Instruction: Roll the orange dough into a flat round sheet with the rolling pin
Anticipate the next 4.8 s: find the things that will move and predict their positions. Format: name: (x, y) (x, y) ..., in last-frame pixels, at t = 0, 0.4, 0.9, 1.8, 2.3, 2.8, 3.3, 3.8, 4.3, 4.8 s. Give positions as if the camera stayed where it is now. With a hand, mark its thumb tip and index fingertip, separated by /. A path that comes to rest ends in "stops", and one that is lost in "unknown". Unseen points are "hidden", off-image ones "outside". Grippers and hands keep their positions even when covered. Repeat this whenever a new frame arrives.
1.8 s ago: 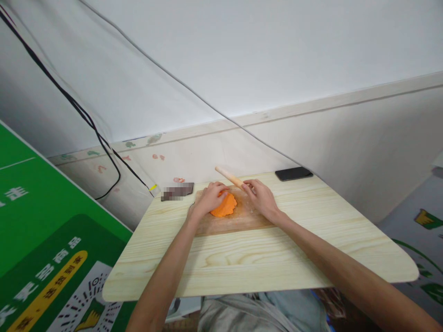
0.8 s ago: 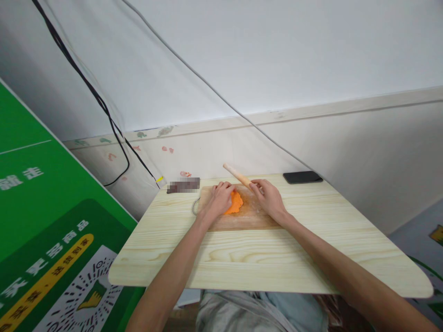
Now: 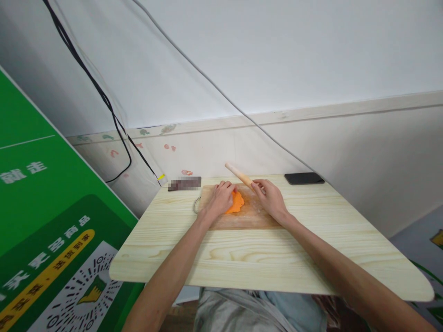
wooden rolling pin: (243, 178) (244, 179) (244, 178) (245, 176) (245, 176) (244, 178) (238, 188) (240, 184) (237, 188) (236, 192)
left hand: (229, 193)/(237, 193) (230, 192)/(237, 192) (233, 192)/(236, 192) (233, 187)/(231, 185) (232, 188)/(229, 189) (228, 188)/(228, 182) (214, 178)/(219, 174) (222, 186)/(223, 186) (227, 207)/(229, 201) (226, 209)/(229, 204)
right hand: (253, 183)/(251, 184) (253, 183)/(252, 184) (253, 184)/(252, 185) (255, 182)/(253, 183) (254, 182)/(253, 183) (253, 183)/(252, 184) (248, 190)/(245, 191) (251, 188)/(248, 188) (249, 190)/(246, 190) (246, 194)/(242, 192)

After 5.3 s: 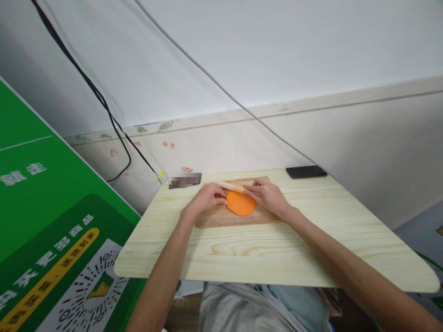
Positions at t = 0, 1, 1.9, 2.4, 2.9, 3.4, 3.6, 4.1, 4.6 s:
left hand: (229, 203)/(230, 201) (226, 199)/(228, 203) (220, 205)/(230, 206) (226, 201)/(229, 197) (228, 203)/(228, 199) (226, 201)/(228, 196) (226, 202)/(226, 193) (224, 198)/(224, 190) (225, 203)/(227, 193)

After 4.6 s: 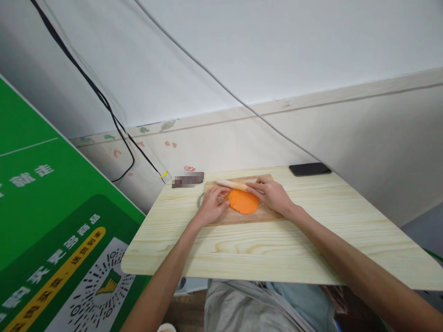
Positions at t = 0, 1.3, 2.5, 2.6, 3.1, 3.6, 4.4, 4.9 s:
left hand: (227, 200)/(229, 191) (230, 203)/(236, 205) (227, 202)/(237, 206) (227, 202)/(237, 206) (228, 203)/(237, 206) (230, 202)/(237, 203) (224, 180)/(233, 175) (230, 183)/(233, 182)
right hand: (248, 187)/(244, 183) (248, 186)/(244, 183) (248, 187)/(244, 183) (248, 187)/(244, 183) (248, 187)/(244, 183) (248, 186)/(245, 184) (260, 181)/(253, 181) (258, 182)/(256, 178)

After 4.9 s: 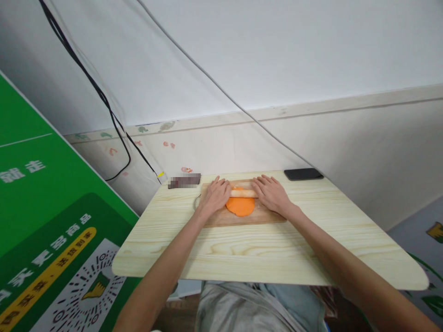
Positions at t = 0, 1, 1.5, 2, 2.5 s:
wooden rolling pin: (242, 194) (244, 209) (242, 204) (242, 204) (244, 210)
left hand: (228, 185)/(231, 185) (228, 216)/(233, 203) (229, 193)/(231, 190) (229, 191)/(229, 180) (229, 199)/(229, 188)
right hand: (255, 185)/(253, 181) (262, 217)/(254, 198) (256, 196)/(252, 195) (254, 191)/(251, 181) (258, 200)/(252, 189)

